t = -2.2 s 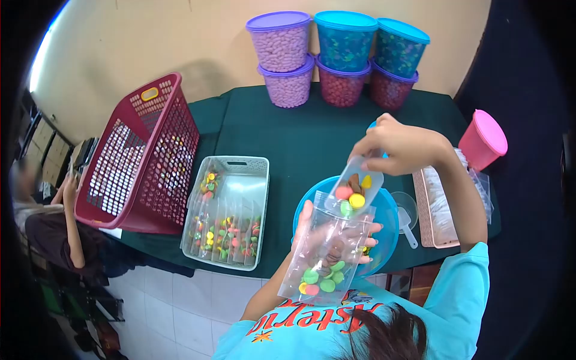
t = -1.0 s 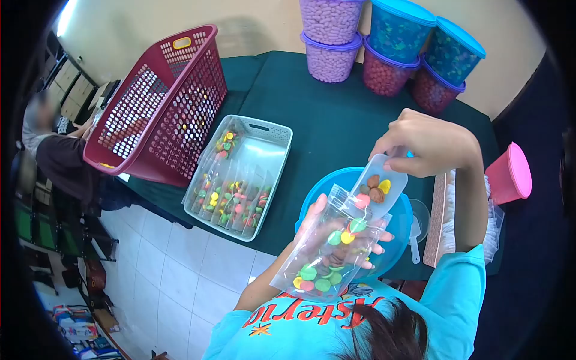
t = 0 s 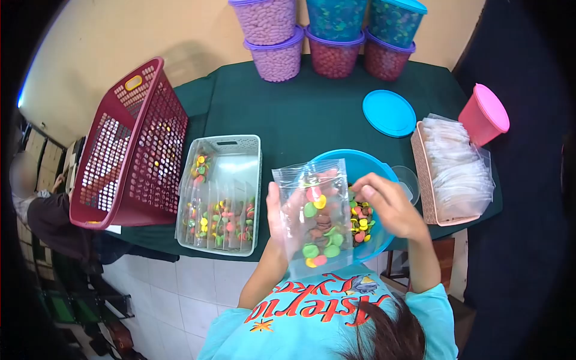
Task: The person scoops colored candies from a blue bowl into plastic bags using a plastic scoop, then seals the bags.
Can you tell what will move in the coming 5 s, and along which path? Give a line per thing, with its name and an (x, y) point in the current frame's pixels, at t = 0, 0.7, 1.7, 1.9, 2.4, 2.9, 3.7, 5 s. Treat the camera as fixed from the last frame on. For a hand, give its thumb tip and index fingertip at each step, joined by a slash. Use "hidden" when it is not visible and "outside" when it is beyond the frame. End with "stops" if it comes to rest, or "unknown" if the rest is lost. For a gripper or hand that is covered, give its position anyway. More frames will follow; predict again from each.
clear zip plastic bag: (314, 219) (339, 216) (334, 254) (308, 276) (238, 315) (219, 293) (200, 245) (214, 152)
left hand: (262, 181)/(326, 177) (314, 193)/(323, 187) (298, 243)/(308, 246) (272, 268)/(278, 270) (198, 312)/(205, 314) (172, 295)/(186, 289) (157, 229)/(172, 227) (179, 257)/(191, 230)
right hand: (364, 189)/(357, 194) (365, 181)/(357, 186) (323, 232)/(330, 234) (284, 263)/(295, 266) (198, 312)/(205, 313) (183, 281)/(186, 283) (171, 218)/(175, 216) (182, 159)/(182, 158)

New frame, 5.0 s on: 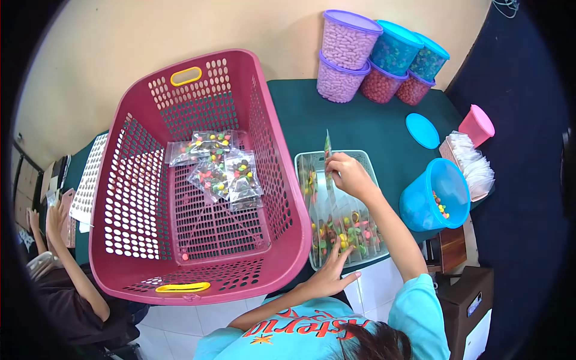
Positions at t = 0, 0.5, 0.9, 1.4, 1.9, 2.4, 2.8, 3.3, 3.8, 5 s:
clear zip plastic bag: (328, 166) (315, 181) stops
clear zip plastic bag: hidden hidden hidden hidden hidden hidden (486, 188) (499, 189) (480, 226) (460, 242)
left hand: (359, 275)/(352, 246) (366, 270)/(354, 246) (418, 277)/(412, 261) (461, 282)/(459, 275) (487, 226)/(486, 219) (488, 199)/(489, 189) (487, 197)/(486, 193) (496, 205)/(498, 198) (484, 236)/(485, 231) (474, 253)/(474, 252)
right hand: (334, 171)/(330, 171) (341, 195)/(323, 189) (414, 272)/(410, 263) (448, 279)/(447, 274) (480, 249)/(480, 245) (488, 216)/(486, 213) (484, 206)/(481, 204) (502, 185)/(499, 177) (487, 222)/(485, 222) (470, 244)/(472, 245)

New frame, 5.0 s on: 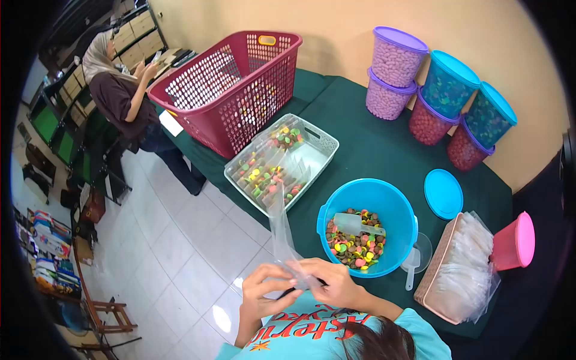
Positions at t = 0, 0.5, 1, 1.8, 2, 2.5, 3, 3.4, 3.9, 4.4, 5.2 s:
translucent plastic candy scoop: (351, 224) (351, 224) (351, 224) (351, 222) (350, 229) (341, 235) (342, 231) (360, 218) (349, 220) (351, 228) (379, 240)
clear zip plastic bag: (284, 238) (326, 229) (304, 197) (287, 206) (291, 214) (313, 232) (314, 227) (320, 223) (324, 224) (325, 225) (336, 210)
left hand: (298, 292)/(292, 283) (289, 218)/(295, 207) (274, 177)/(276, 154) (284, 230)/(299, 185) (288, 235)/(299, 191) (311, 259)/(319, 205) (308, 253)/(326, 201) (305, 250)/(335, 202) (313, 250)/(338, 205) (314, 252)/(339, 205) (328, 236)/(345, 191)
right hand: (306, 279)/(295, 269) (357, 253)/(355, 240) (329, 223)/(331, 215) (366, 205)/(363, 201) (371, 231)/(369, 224) (362, 235)/(358, 227) (369, 235)/(365, 228) (372, 226)/(376, 221) (363, 218)/(368, 217) (358, 237)/(359, 238) (407, 220)/(407, 225)

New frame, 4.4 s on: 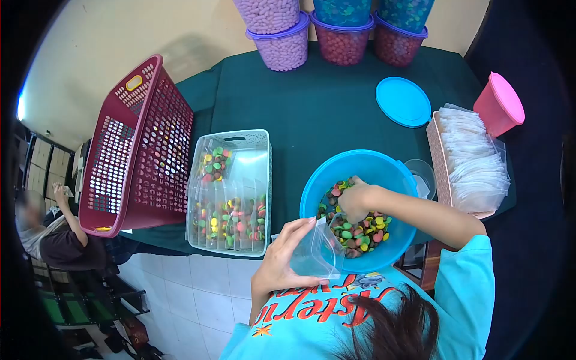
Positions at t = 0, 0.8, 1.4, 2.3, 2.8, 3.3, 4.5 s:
translucent plastic candy scoop: (337, 197) (376, 201) (367, 204) (366, 203) (361, 196) (347, 205) (378, 124)
clear zip plastic bag: (315, 252) (315, 234) (329, 231) (331, 229) (326, 238) (329, 245) (338, 212)
left hand: (324, 282)/(314, 220) (327, 264)/(310, 206) (349, 252)/(335, 202) (358, 251)/(335, 195) (348, 250)/(328, 186) (339, 233)/(350, 219) (327, 205)/(347, 181)
right hand: (354, 218)/(355, 214) (401, 187)/(402, 187) (392, 194)/(398, 192) (403, 190)/(416, 188) (392, 179)/(411, 177) (369, 200)/(380, 195) (414, 98)/(424, 99)

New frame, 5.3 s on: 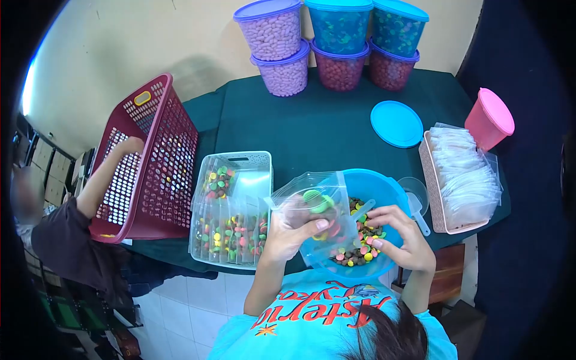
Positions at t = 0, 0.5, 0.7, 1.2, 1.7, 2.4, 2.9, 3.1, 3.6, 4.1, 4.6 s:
clear zip plastic bag: (315, 216) (295, 238) (286, 245) (285, 278) (307, 296) (310, 331) (308, 306) (311, 325) (284, 318) (203, 265) (205, 236)
left hand: (323, 224)/(324, 194) (287, 254)/(293, 217) (249, 256)/(264, 219) (255, 265)/(262, 265) (282, 294)/(285, 293) (294, 333)/(297, 328) (298, 319)/(297, 315) (301, 343)/(298, 339) (247, 333)/(243, 333) (170, 268)/(168, 260) (171, 240)/(170, 231)
right hand: (375, 246)/(370, 229) (317, 285)/(321, 243) (291, 280)/(292, 246) (276, 280)/(287, 249) (312, 296)/(304, 292) (300, 329)/(295, 327) (304, 311)/(302, 308) (312, 333)/(312, 333) (293, 323)/(286, 323) (196, 253)/(188, 250) (199, 228)/(193, 223)

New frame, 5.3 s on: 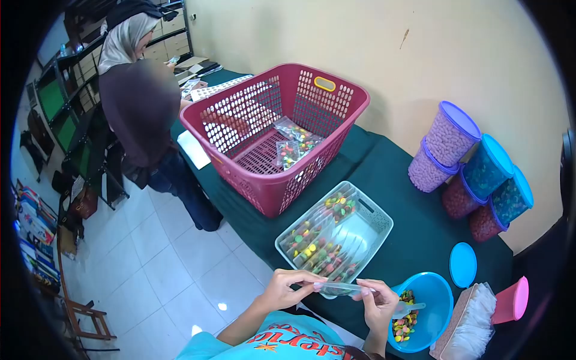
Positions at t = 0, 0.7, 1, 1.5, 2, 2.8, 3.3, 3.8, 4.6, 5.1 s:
clear zip plastic bag: (340, 289) (340, 283) (343, 267) (392, 252) (368, 220) (350, 214) stops
clear zip plastic bag: hidden hidden hidden hidden hidden hidden hidden hidden (468, 355) (481, 354)
left hand: (317, 286)/(324, 278) (322, 294)/(329, 285) (323, 269)/(332, 252) (331, 241)/(338, 218) (337, 254)/(345, 238) (324, 268)/(341, 251) (337, 327)/(357, 317) outside (463, 356)/(469, 350) (470, 358)/(473, 356)
right hand: (361, 289)/(361, 284) (356, 295)/(357, 290) (350, 273)/(351, 256) (391, 241)/(400, 237) (370, 212)/(367, 201) (356, 258)/(356, 245) (377, 328)/(384, 320) outside outside outside

